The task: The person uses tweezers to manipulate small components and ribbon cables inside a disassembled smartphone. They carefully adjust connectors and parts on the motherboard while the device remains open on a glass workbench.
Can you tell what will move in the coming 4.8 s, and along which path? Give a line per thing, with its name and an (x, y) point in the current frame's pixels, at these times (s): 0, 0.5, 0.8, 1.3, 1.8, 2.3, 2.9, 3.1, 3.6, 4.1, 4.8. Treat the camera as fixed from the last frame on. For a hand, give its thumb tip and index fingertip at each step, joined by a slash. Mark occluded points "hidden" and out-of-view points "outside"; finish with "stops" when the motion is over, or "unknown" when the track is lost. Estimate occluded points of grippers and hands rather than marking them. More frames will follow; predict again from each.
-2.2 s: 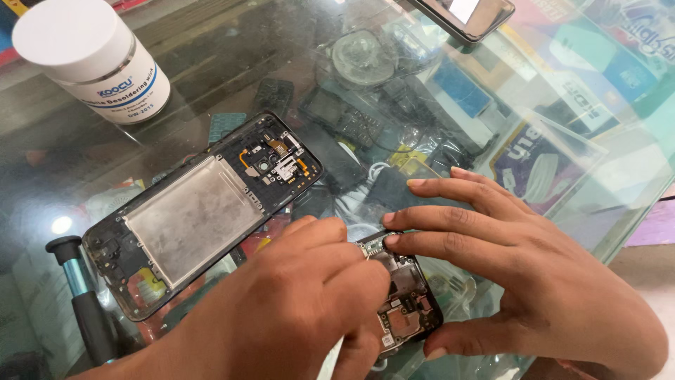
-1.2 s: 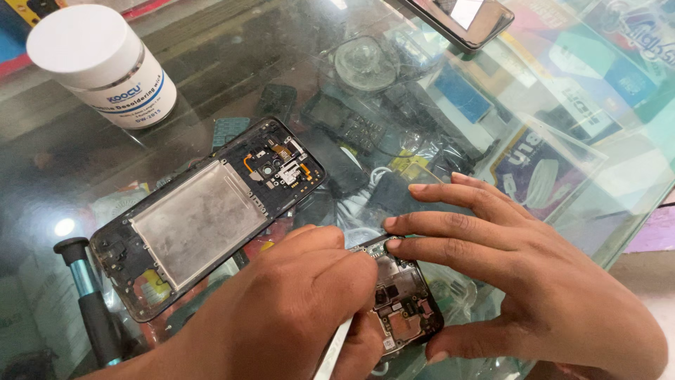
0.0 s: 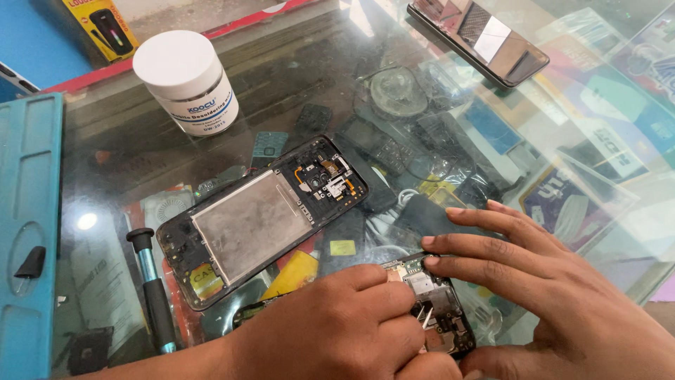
metal tweezers: (422, 320) (422, 316) (414, 242) (246, 205) (294, 187) (304, 187) (307, 186) (306, 184) (311, 185) (311, 183) (311, 179)
black phone back housing with metal plate: (262, 223) (262, 223) (262, 223) (268, 218) (316, 204) (328, 204) (335, 204) (335, 203) (344, 201) (344, 197) (342, 196)
left hand: (421, 376)/(406, 364) (427, 374)/(402, 364) (419, 315)/(427, 279) (279, 251)/(208, 193) (276, 223)/(283, 181) (294, 219)/(305, 163) (297, 219)/(310, 163) (297, 216)/(310, 166) (289, 206)/(306, 156) (302, 202)/(312, 151) (302, 203)/(319, 145)

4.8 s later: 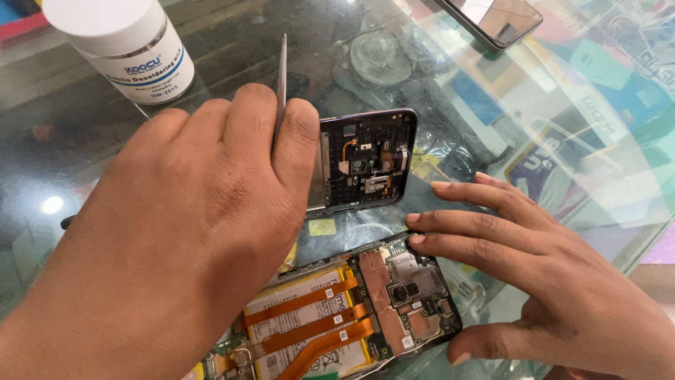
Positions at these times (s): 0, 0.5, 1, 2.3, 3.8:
metal tweezers: (276, 154) (276, 154) (291, 166) (301, 173) (296, 167)
black phone back housing with metal plate: (314, 173) (310, 169) (329, 180) stops
left hand: (268, 183)/(284, 113) (279, 206)/(296, 97) (270, 192)/(314, 100) (278, 192)/(321, 108) (278, 187)/(312, 107)
right hand: (454, 365)/(415, 238) (454, 361)/(425, 249) (453, 364)/(424, 255) stops

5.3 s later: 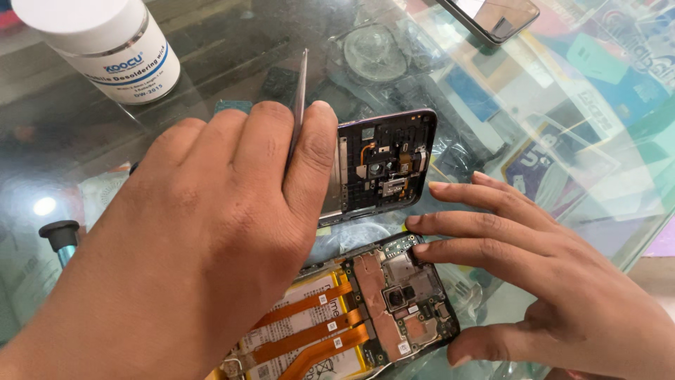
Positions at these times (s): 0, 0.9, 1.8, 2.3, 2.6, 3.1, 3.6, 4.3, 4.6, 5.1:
metal tweezers: (288, 165) (296, 169) (293, 173) stops
left hand: (273, 190)/(307, 104) (282, 191)/(307, 122) (276, 194)/(307, 120) (277, 194)/(306, 122) stops

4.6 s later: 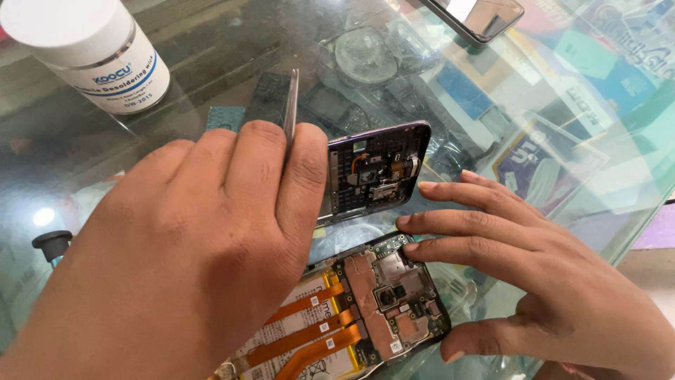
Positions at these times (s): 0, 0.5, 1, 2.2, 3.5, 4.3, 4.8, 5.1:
metal tweezers: (282, 183) (280, 181) (283, 182) (276, 175) stops

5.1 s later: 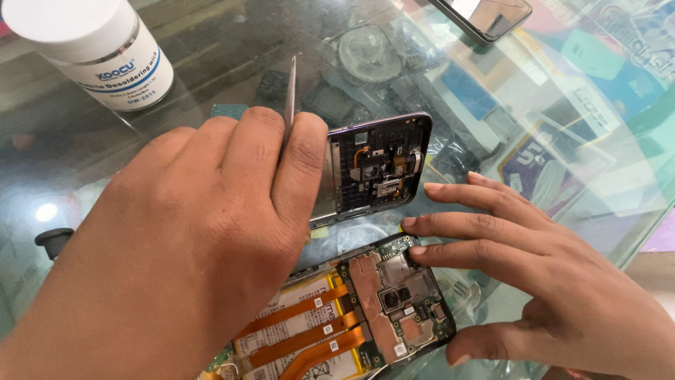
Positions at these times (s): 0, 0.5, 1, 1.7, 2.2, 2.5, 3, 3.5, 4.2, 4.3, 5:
right hand: (451, 365)/(419, 260) (452, 364)/(421, 259) (450, 366)/(419, 261) (450, 365)/(420, 261) (448, 363)/(419, 261) (450, 368)/(419, 263) (448, 365)/(426, 272) stops

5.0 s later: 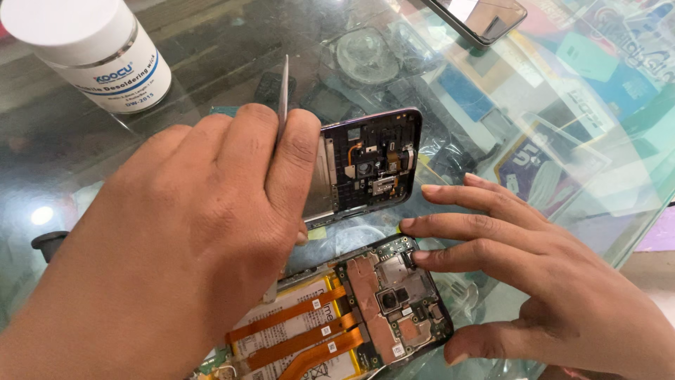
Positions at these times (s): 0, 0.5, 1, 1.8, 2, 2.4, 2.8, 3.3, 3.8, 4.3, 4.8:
metal tweezers: (272, 167) (269, 169) (265, 174) (265, 187) (265, 202) (327, 300) (357, 323) (345, 323) (344, 321) (346, 317) (355, 320)
black phone back housing with metal plate: (317, 177) (312, 176) (304, 177) (304, 184) (300, 192) (290, 209) stops
left hand: (266, 194)/(285, 115) (284, 225)/(298, 101) (271, 211)/(288, 102) (256, 225)/(288, 106) (303, 237)/(292, 110) (379, 284)/(388, 237) (372, 316)/(373, 296) (359, 304)/(350, 300) (374, 304)/(357, 294) (369, 313)/(356, 298) (370, 309)/(352, 309)
right hand: (447, 362)/(426, 273) (453, 365)/(431, 274) (450, 365)/(428, 274) (452, 364)/(426, 270) (451, 364)/(423, 271) (451, 363)/(426, 271) (450, 363)/(424, 269) (449, 364)/(412, 235) (448, 366)/(413, 243) (444, 372)/(409, 248) (435, 368)/(407, 247)

